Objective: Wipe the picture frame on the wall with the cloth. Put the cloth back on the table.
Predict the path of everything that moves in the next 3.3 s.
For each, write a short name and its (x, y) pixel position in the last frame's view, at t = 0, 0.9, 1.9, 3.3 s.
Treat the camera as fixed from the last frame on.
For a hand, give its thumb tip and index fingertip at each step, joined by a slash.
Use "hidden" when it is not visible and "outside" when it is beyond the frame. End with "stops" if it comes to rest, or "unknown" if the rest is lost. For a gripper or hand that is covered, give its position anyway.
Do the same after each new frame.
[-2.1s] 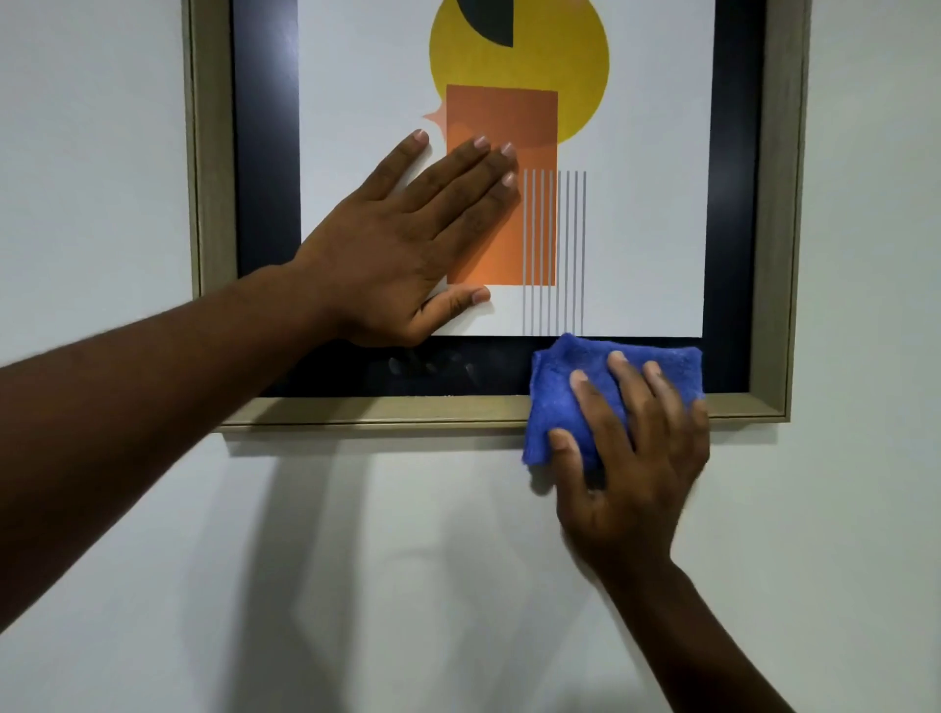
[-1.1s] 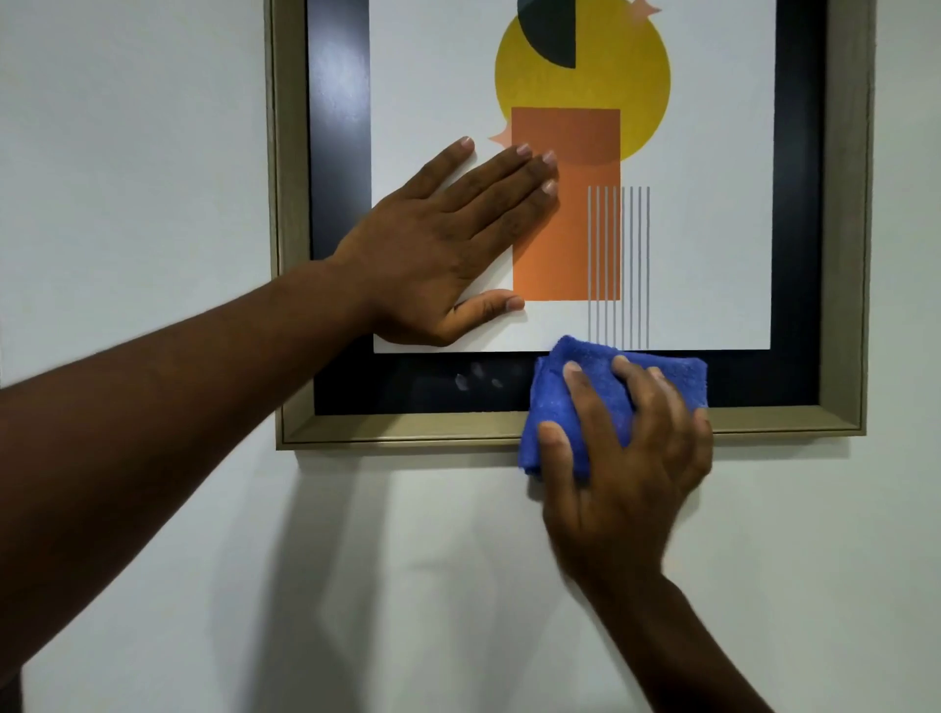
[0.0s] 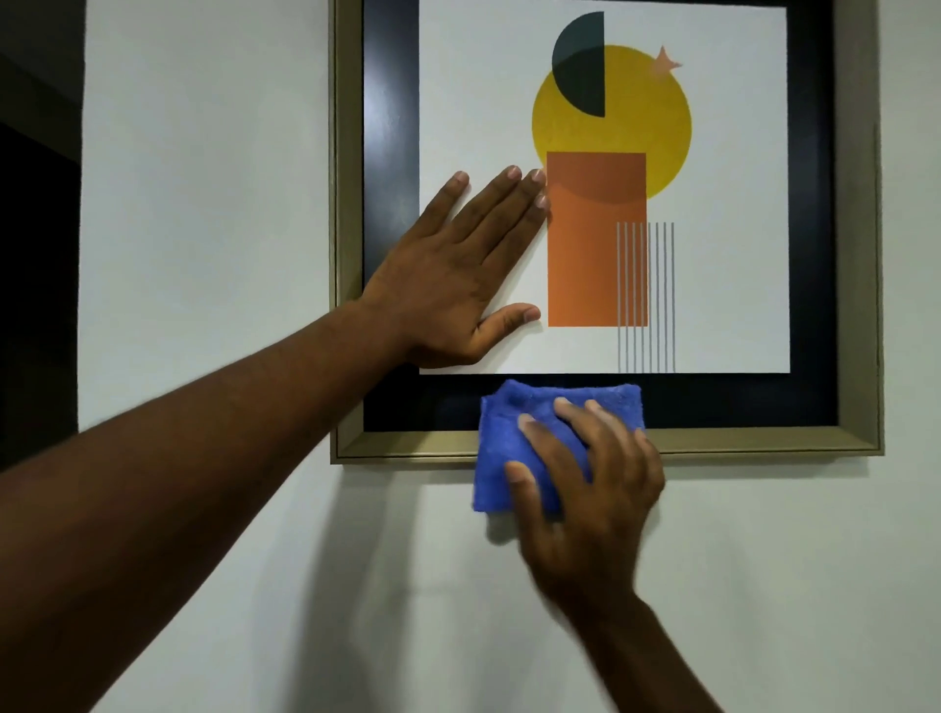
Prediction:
folded blue cloth: (560, 447) (546, 450) (917, 510) outside
left hand: (539, 304)/(538, 192) (536, 299)/(531, 189) (764, 527)/(760, 495) outside
right hand: (515, 452)/(533, 415) (493, 457)/(510, 419) (820, 534)/(887, 449) outside

